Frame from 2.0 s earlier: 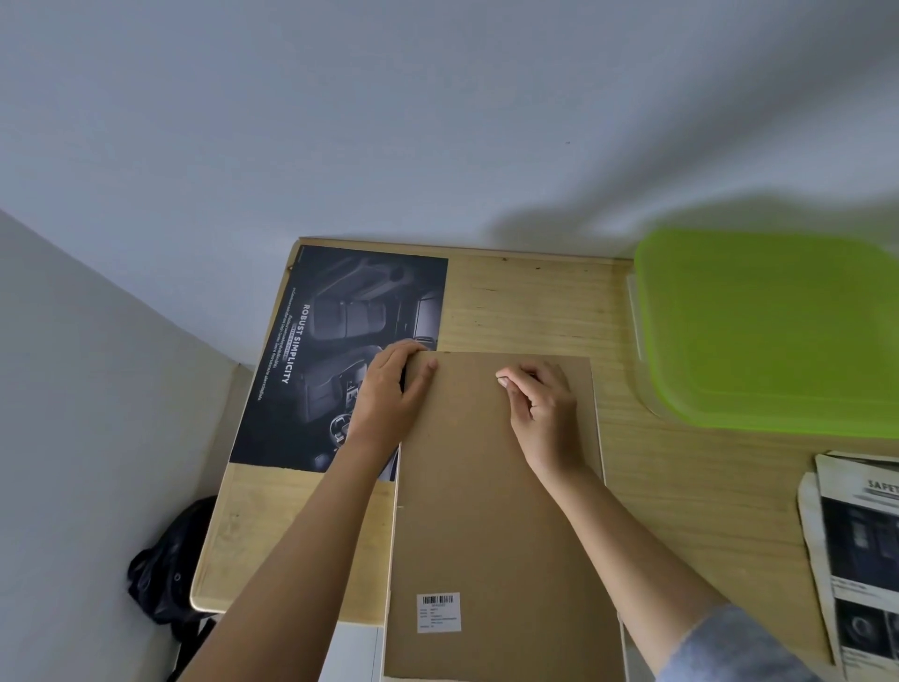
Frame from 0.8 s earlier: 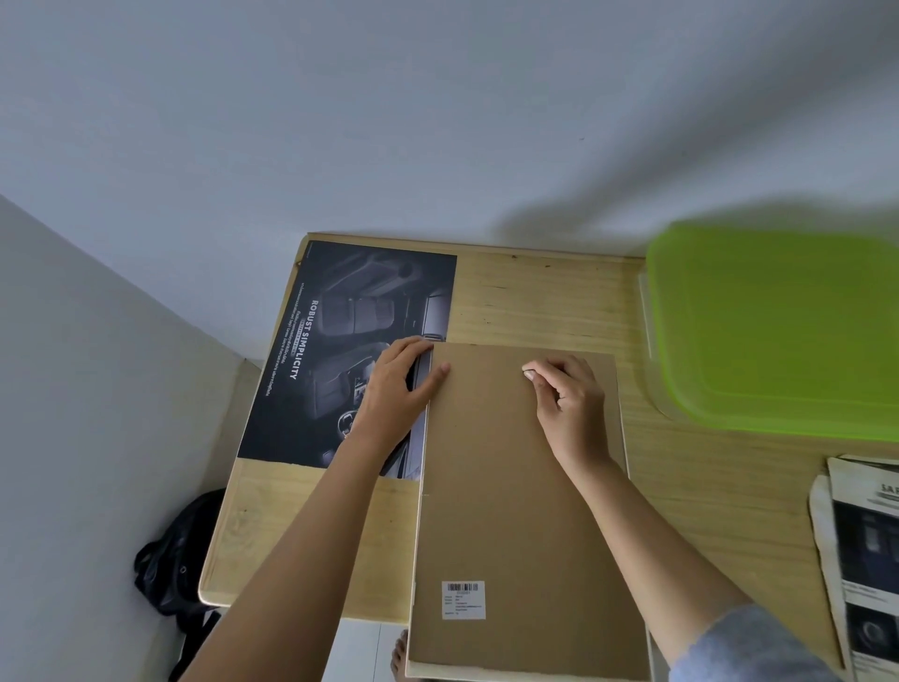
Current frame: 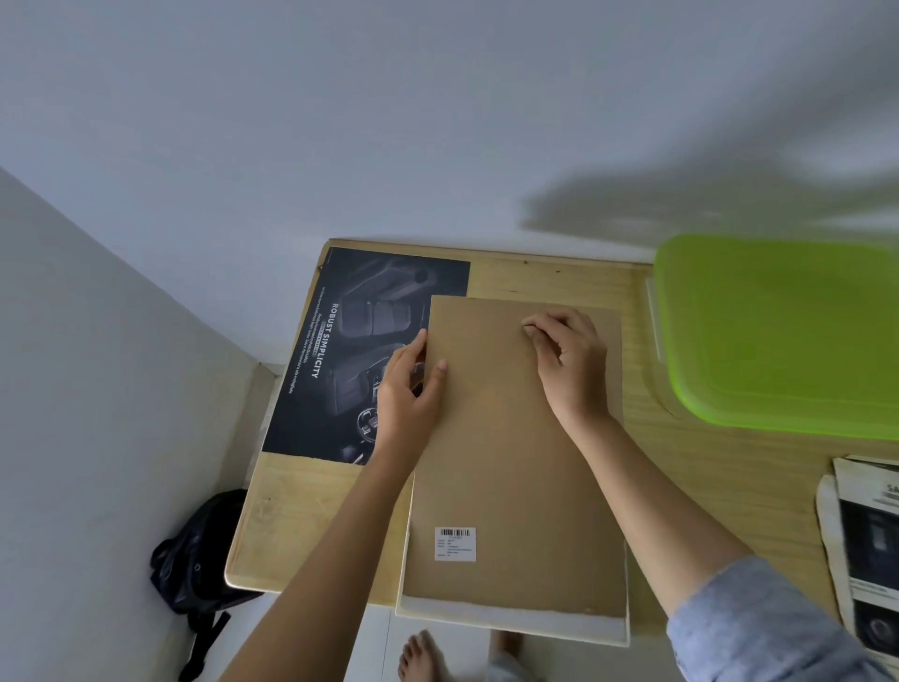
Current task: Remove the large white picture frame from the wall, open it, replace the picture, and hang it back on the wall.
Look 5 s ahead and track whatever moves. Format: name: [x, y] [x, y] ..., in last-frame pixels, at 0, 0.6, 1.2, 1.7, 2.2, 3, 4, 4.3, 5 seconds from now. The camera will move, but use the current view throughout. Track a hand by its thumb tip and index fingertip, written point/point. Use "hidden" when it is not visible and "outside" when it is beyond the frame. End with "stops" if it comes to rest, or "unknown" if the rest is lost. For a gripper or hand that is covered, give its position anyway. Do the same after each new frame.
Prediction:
brown cardboard backing board: [518, 442] [507, 442] [507, 448] [516, 445] [531, 433] outside [733, 598] stops
white paper sheet: [513, 619] [513, 619] [513, 619] [513, 619] [513, 619] [513, 619] [513, 619] [513, 619] [501, 513]
left hand: [440, 361]/[420, 328] [433, 371]/[407, 334] [429, 376]/[412, 341] [433, 373]/[414, 339] [436, 353]/[414, 313] [733, 598]/[686, 514] [710, 559]/[659, 488] [629, 564]/[570, 483] [449, 559]/[393, 489]
right hand: [535, 329]/[527, 326] [516, 330]/[507, 327] [583, 380]/[590, 367] [597, 375]/[605, 346] [629, 361]/[644, 328] outside [768, 582]/[790, 534] [681, 563]/[706, 510] [555, 562]/[599, 522]

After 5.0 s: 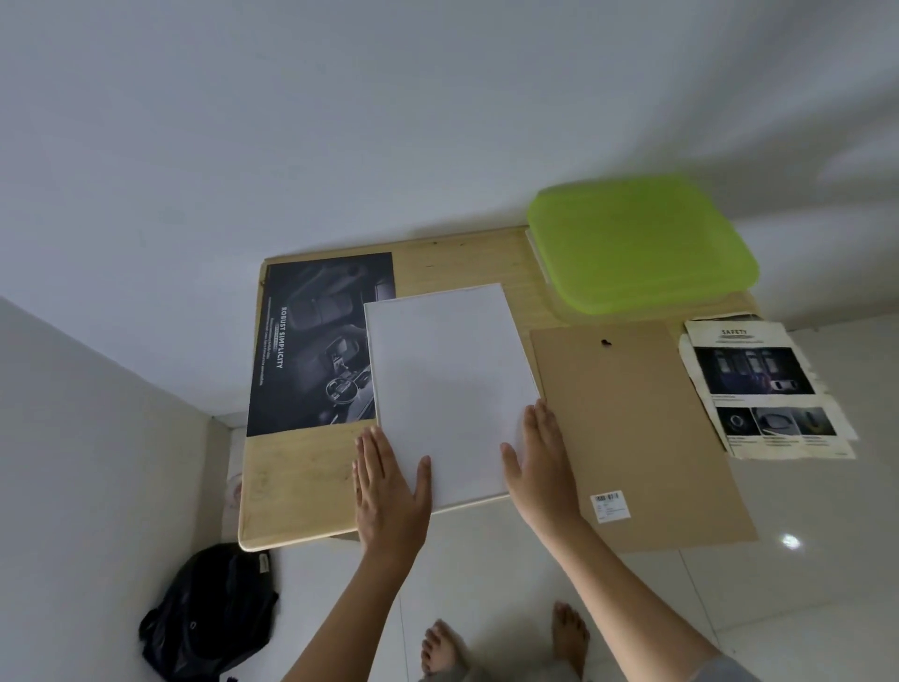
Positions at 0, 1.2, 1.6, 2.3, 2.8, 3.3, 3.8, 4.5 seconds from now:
white paper sheet: [452, 392] [453, 391] [468, 370] [800, 409] [799, 422] [791, 415] [801, 417] [770, 406]
left hand: [427, 457]/[371, 426] [424, 459]/[368, 426] [426, 423]/[379, 397] [727, 447]/[688, 396] [754, 436]/[723, 395] [792, 426]/[752, 389] [771, 406]/[744, 368] [345, 340]/[332, 327]
right hand: [508, 439]/[533, 403] [532, 404]/[526, 357] [540, 388]/[529, 334] [879, 452]/[866, 399] [878, 449]/[862, 414] [819, 422]/[801, 393] [825, 405]/[806, 381] [458, 313]/[451, 286]

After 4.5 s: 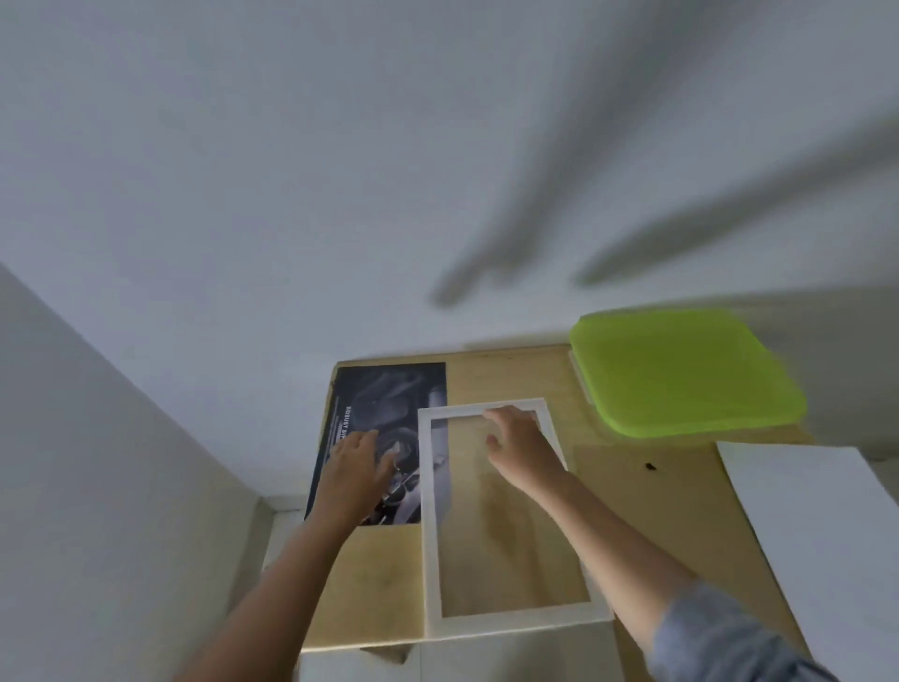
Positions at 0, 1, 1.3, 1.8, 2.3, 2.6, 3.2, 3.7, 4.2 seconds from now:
large white picture frame: [501, 506] [490, 482] [478, 485] stops
double-sided car picture: [386, 439] [351, 458] [332, 467] [337, 423] [386, 407] [492, 454] [508, 499] [495, 488] [457, 392]
left hand: [392, 450]/[382, 435] [315, 507]/[285, 478] [268, 516]/[260, 486] [278, 467]/[276, 427] [392, 448]/[404, 411] [486, 461]/[516, 461] [501, 518]/[484, 475] [470, 498]/[429, 460] [463, 500]/[437, 461]
right hand: [494, 433]/[488, 406] [430, 465]/[429, 440] [383, 471]/[382, 443] [282, 393]/[299, 366] [415, 385]/[409, 395] [551, 416]/[531, 404] [564, 507]/[574, 475] [540, 503]/[558, 467] [565, 519]/[570, 487]

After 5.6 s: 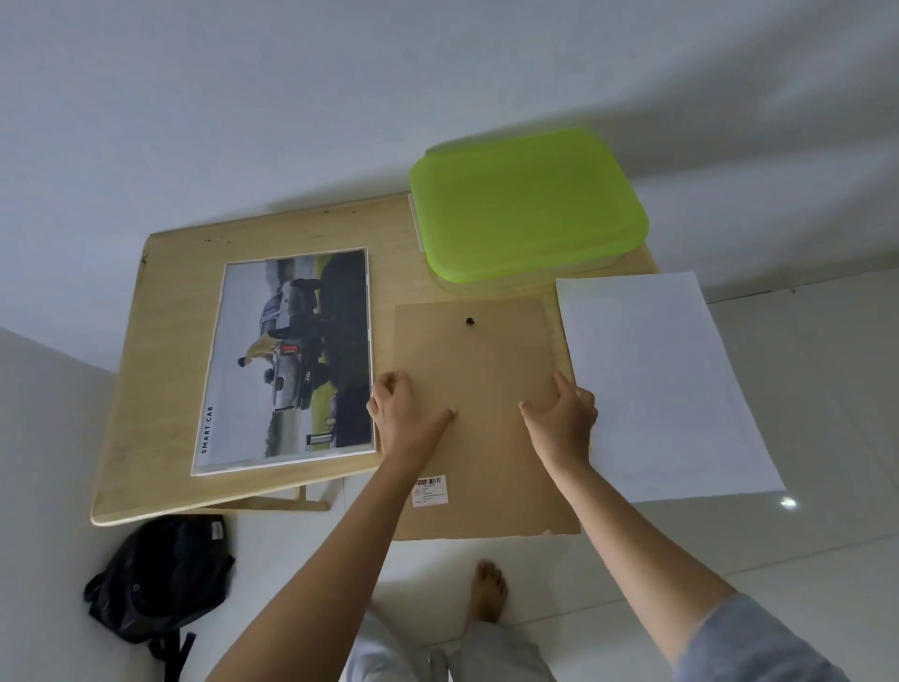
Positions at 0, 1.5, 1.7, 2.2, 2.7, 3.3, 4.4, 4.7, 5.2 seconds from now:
brown cardboard backing board: [479, 411] [295, 364] [292, 362] [295, 361] [292, 359] [284, 341] stops
large white picture frame: [289, 354] [289, 354] [289, 354] [289, 354] [289, 354] [277, 341] stops
left hand: [453, 406]/[412, 380] [252, 353]/[224, 321] [257, 351]/[217, 316] [260, 347]/[219, 311] [265, 367]/[215, 319] [237, 398]/[207, 346] [224, 394]/[211, 358] [210, 394]/[204, 357] [243, 365]/[214, 337]
right hand: [528, 400]/[555, 374] [346, 336]/[364, 311] [341, 338]/[361, 312] [344, 341]/[363, 313] [332, 349]/[364, 313] [331, 401]/[368, 340] [334, 402]/[364, 340] [327, 390]/[364, 348] [321, 382]/[364, 356]

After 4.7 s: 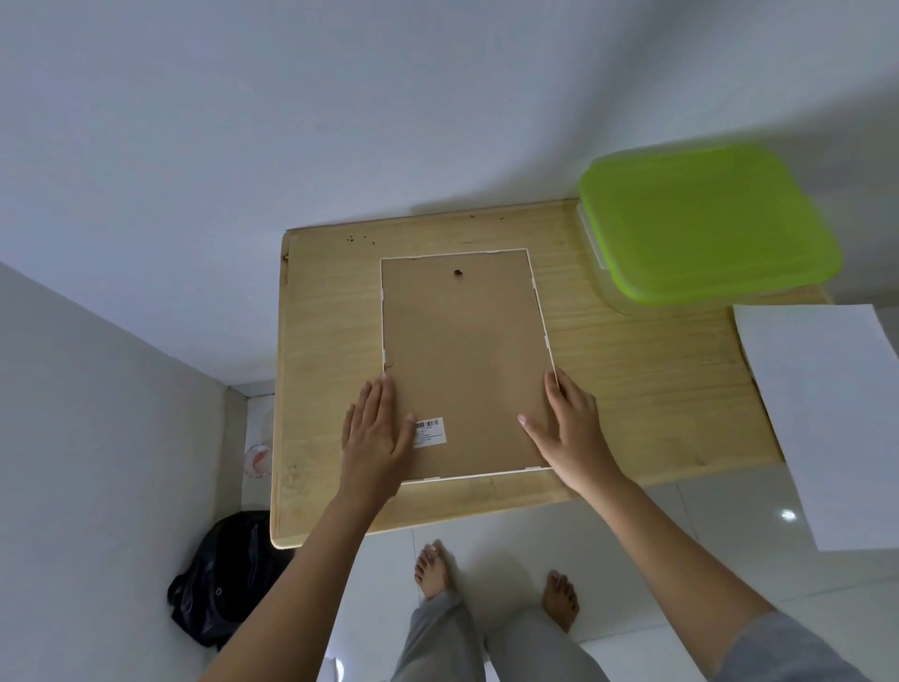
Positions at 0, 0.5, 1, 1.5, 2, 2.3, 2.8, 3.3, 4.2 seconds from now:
brown cardboard backing board: [466, 360] [466, 358] [463, 365] [462, 367] [466, 357] [463, 282] [425, 269] hidden hidden
large white picture frame: [466, 360] [466, 359] [463, 365] [462, 367] [466, 357] [467, 279] [427, 214] [355, 286] outside
double-sided car picture: hidden hidden hidden hidden hidden hidden hidden [356, 285] outside
left hand: [410, 415]/[381, 371] [425, 383]/[388, 349] [426, 401]/[387, 367] [426, 404]/[388, 369] [427, 390]/[393, 363] [470, 193]/[429, 145] [409, 118]/[313, 36] [201, 226]/[155, 167] unknown
right hand: [518, 413]/[547, 370] [519, 406]/[544, 377] [522, 417]/[548, 379] [527, 411]/[558, 375] [545, 362]/[543, 332] [540, 291]/[541, 247] [489, 278]/[485, 213] [384, 353]/[365, 308] outside

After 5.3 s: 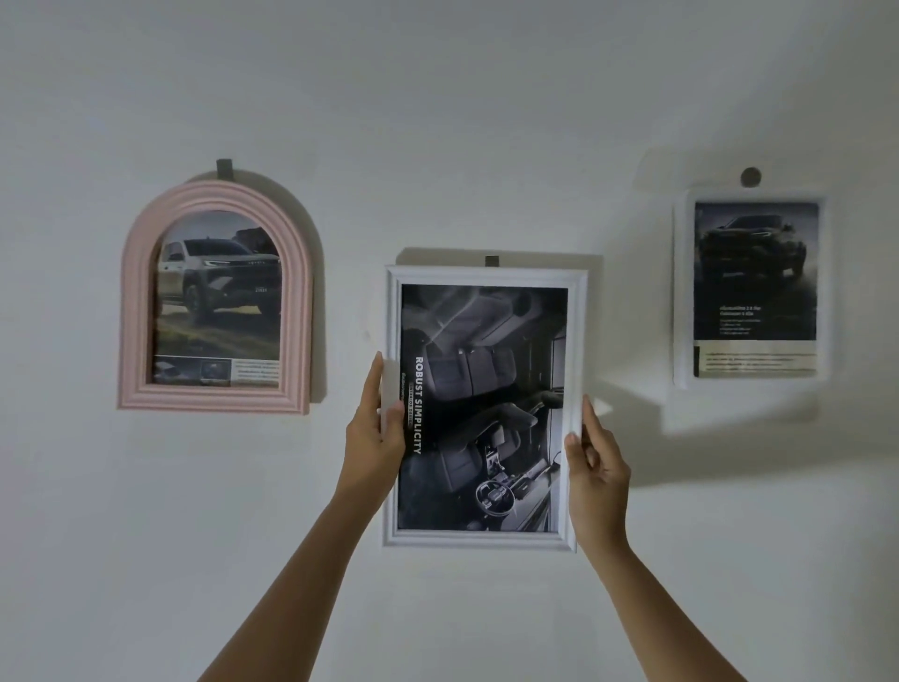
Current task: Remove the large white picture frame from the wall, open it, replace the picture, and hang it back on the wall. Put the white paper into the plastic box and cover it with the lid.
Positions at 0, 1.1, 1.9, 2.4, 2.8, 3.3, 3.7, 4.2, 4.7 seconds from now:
left hand: [401, 397]/[380, 353] [409, 405]/[388, 361] [414, 432]/[392, 386] [415, 430]/[395, 387] [412, 432]/[392, 392] [455, 498]/[441, 450] outside outside outside
right hand: [570, 438]/[585, 402] [586, 453]/[602, 413] [584, 458]/[598, 422] [584, 452]/[600, 418] [583, 456]/[599, 421] [658, 519]/[672, 470] outside outside outside

